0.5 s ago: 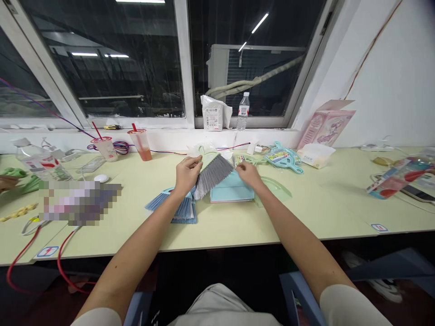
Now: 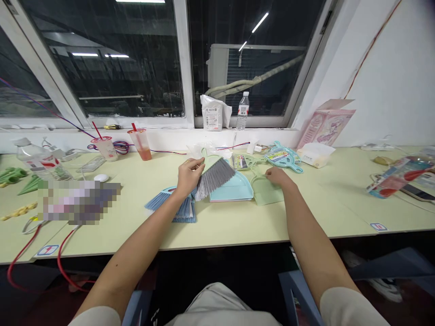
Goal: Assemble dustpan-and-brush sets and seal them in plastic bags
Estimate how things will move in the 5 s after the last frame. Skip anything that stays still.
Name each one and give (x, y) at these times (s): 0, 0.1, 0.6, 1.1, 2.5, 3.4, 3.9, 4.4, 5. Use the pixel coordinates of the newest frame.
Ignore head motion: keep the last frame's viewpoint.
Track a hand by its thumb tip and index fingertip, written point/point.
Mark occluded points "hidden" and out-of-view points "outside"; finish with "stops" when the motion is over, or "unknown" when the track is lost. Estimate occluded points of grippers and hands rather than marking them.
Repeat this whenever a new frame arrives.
green brush with gray bristles: (214, 172) (216, 174) (223, 185) (222, 188) (237, 170) (236, 171) (238, 170) (238, 171) (235, 172)
green dustpan: (266, 188) (270, 177) (235, 183) (226, 191) (242, 172) (242, 172) (243, 172) (242, 173) (239, 174)
light blue brush: hidden hidden hidden (186, 179) (198, 187) (200, 182) (183, 180) (155, 178) (166, 181)
left hand: (204, 165)/(206, 159) (206, 166)/(208, 161) (214, 170)/(217, 165) (218, 176)/(222, 168) (209, 180)/(208, 179) (203, 175)/(203, 175) unknown
right hand: (269, 176)/(266, 176) (282, 166)/(278, 163) (236, 165)/(232, 163) (225, 175)/(225, 178) (248, 162)/(250, 160) (247, 163)/(248, 162) (248, 163)/(249, 160) (247, 164)/(248, 161) (245, 164)/(245, 163)

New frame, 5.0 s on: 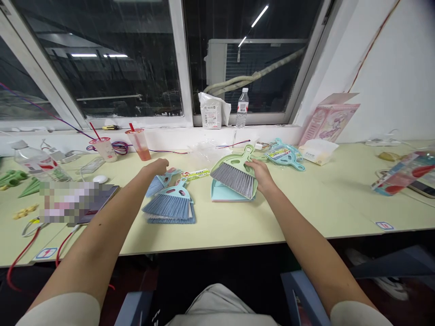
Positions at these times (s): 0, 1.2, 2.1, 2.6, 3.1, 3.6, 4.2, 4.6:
green brush with gray bristles: (235, 171) (231, 176) (236, 178) (242, 166) (240, 164) (235, 180) (227, 192) (225, 195)
green dustpan: (235, 175) (234, 179) (237, 182) (243, 168) (241, 166) (234, 184) (225, 194) (223, 197)
yellow-green paper label: (197, 174) (225, 169) (235, 182) (238, 166) (237, 164) (237, 181) (230, 194) (228, 198)
left hand: (170, 173)/(171, 168) (210, 159)/(211, 160) (222, 173)/(224, 173) unknown
right hand: (245, 163)/(245, 161) (240, 164)/(239, 164) (237, 170)/(240, 168) (254, 161)/(256, 160) (253, 160)/(255, 159) (237, 172)/(236, 171) (232, 183)/(233, 181) (228, 187)/(229, 185)

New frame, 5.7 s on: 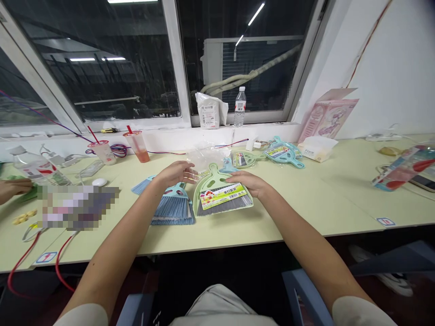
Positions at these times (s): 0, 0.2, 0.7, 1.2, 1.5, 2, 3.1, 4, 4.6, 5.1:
green brush with gray bristles: (220, 190) (220, 186) (218, 184) (220, 178) (217, 170) (214, 170) (217, 169) (214, 171) (209, 166) (210, 164)
green dustpan: (219, 194) (219, 189) (218, 187) (220, 181) (218, 173) (215, 172) (217, 172) (215, 173) (209, 168) (210, 167)
yellow-green paper label: (223, 195) (223, 191) (220, 188) (221, 181) (217, 170) (215, 169) (220, 169) (218, 172) (212, 168) (213, 166)
left hand: (196, 166)/(195, 166) (205, 170)/(203, 171) (206, 170)/(205, 173) (203, 174)/(203, 176) (200, 172)/(202, 173) (199, 171)/(200, 171) (198, 166)/(202, 175) (206, 175)/(204, 173) (203, 171)/(194, 167) (204, 172)/(195, 168)
right hand: (224, 182)/(226, 179) (226, 178)/(227, 177) (230, 175)/(225, 175) (232, 166)/(229, 168) (238, 159)/(235, 158) (230, 171)/(232, 172) (231, 167)/(238, 172) (230, 168)/(237, 167) (218, 185)/(211, 179) (211, 188)/(210, 174)

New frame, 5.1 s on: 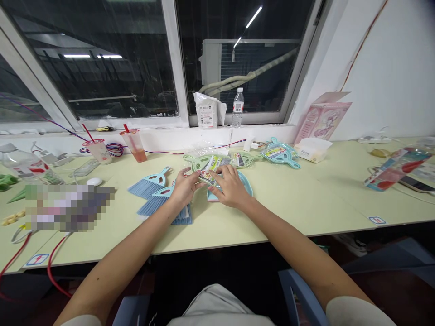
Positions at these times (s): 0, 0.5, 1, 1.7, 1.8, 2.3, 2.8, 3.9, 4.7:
green brush with gray bristles: (208, 164) (213, 169) (218, 189) (218, 173) (217, 174) (216, 176) (214, 176) (211, 178) (213, 173)
green dustpan: (208, 167) (215, 172) (218, 194) (219, 177) (218, 177) (216, 179) (214, 179) (211, 180) (213, 176)
yellow-green paper label: (211, 166) (212, 168) (213, 193) (213, 172) (212, 174) (212, 177) (209, 176) (204, 178) (205, 173)
clear plastic bag: (208, 166) (215, 168) (218, 194) (217, 177) (216, 177) (215, 180) (213, 180) (211, 180) (211, 175)
left hand: (202, 172)/(193, 167) (197, 171)/(198, 169) (204, 176)/(210, 177) (195, 166)/(186, 160) (197, 168)/(187, 162) (200, 172)/(200, 171) (198, 171)/(197, 168) (194, 171)/(187, 164) (200, 175)/(197, 166)
right hand: (209, 188)/(208, 173) (253, 159)/(248, 155) (231, 171)/(230, 172) (241, 163)/(237, 163) (240, 163)/(237, 163) (236, 164)/(235, 165) stops

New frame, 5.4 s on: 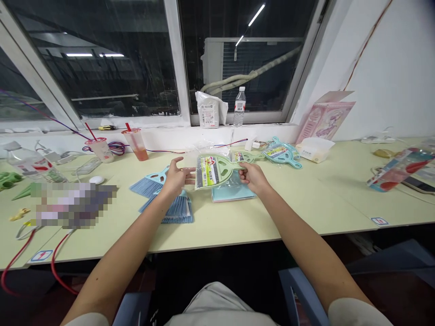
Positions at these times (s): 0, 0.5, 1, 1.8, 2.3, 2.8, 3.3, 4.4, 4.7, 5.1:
green brush with gray bristles: (215, 170) (211, 162) (210, 179) (217, 184) (214, 194) (215, 194) (216, 193) (218, 176) (211, 164) (215, 159)
green dustpan: (215, 173) (211, 164) (210, 181) (217, 186) (214, 195) (215, 196) (216, 194) (218, 178) (211, 166) (215, 161)
yellow-green paper label: (209, 170) (204, 159) (208, 173) (215, 179) (214, 186) (214, 186) (216, 185) (215, 170) (204, 161) (211, 158)
clear plastic bag: (213, 172) (209, 164) (209, 178) (216, 184) (214, 190) (215, 191) (216, 189) (217, 177) (208, 166) (213, 160)
left hand: (192, 170)/(184, 159) (191, 159)/(192, 161) (195, 168)/(191, 164) (197, 168)/(198, 168) (207, 177)/(195, 177) (207, 178)/(197, 176) (206, 176)/(197, 174) (194, 167)/(194, 163) (187, 164)/(184, 162) (196, 170)/(192, 164)
right hand: (238, 165)/(242, 166) (229, 172)/(233, 167) (243, 158)/(243, 162) (232, 165)/(231, 169) (221, 175)/(226, 173) (219, 177)/(230, 174) (223, 175)/(230, 172) (238, 159)/(236, 158) (239, 157)/(241, 162) (229, 169)/(232, 163)

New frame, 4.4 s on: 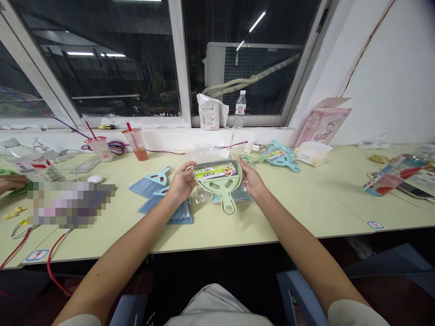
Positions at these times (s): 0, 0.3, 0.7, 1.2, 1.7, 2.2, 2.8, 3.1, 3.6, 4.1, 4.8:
green brush with gray bristles: (218, 177) (211, 166) (215, 160) (247, 155) (249, 149) (242, 160) stops
green dustpan: (218, 179) (211, 167) (215, 162) (248, 157) (249, 150) (243, 161) stops
light blue dustpan: (235, 195) (235, 195) (235, 195) (235, 195) (235, 195) (235, 195) (234, 189) (234, 188) (233, 186) (233, 184) (217, 175)
light blue brush: (150, 184) (150, 184) (150, 184) (150, 184) (150, 184) (150, 184) (150, 184) (150, 184) (157, 184) (158, 181) (207, 171)
yellow-green paper label: (215, 172) (205, 163) (212, 159) (247, 154) (246, 147) (238, 160) stops
clear plastic bag: (217, 178) (208, 167) (214, 161) (246, 156) (248, 149) (241, 161) (239, 158) stops
left hand: (195, 168)/(195, 164) (188, 166)/(185, 163) (197, 171)/(193, 165) (193, 177)/(199, 171) (187, 171)/(193, 170) (187, 174)/(193, 172) (170, 181)/(175, 180) (161, 175)/(164, 172) (156, 178)/(160, 173) (156, 171)/(158, 171) (197, 158)/(196, 160)
right hand: (239, 161)/(237, 160) (240, 159)/(241, 164) (230, 170)/(232, 165) (264, 156)/(261, 152) (262, 150)/(258, 146) (258, 160)/(254, 152) (236, 171)/(240, 167) (241, 173)/(240, 171) (241, 173)/(237, 174) (242, 170)/(240, 171) (223, 158)/(219, 158)

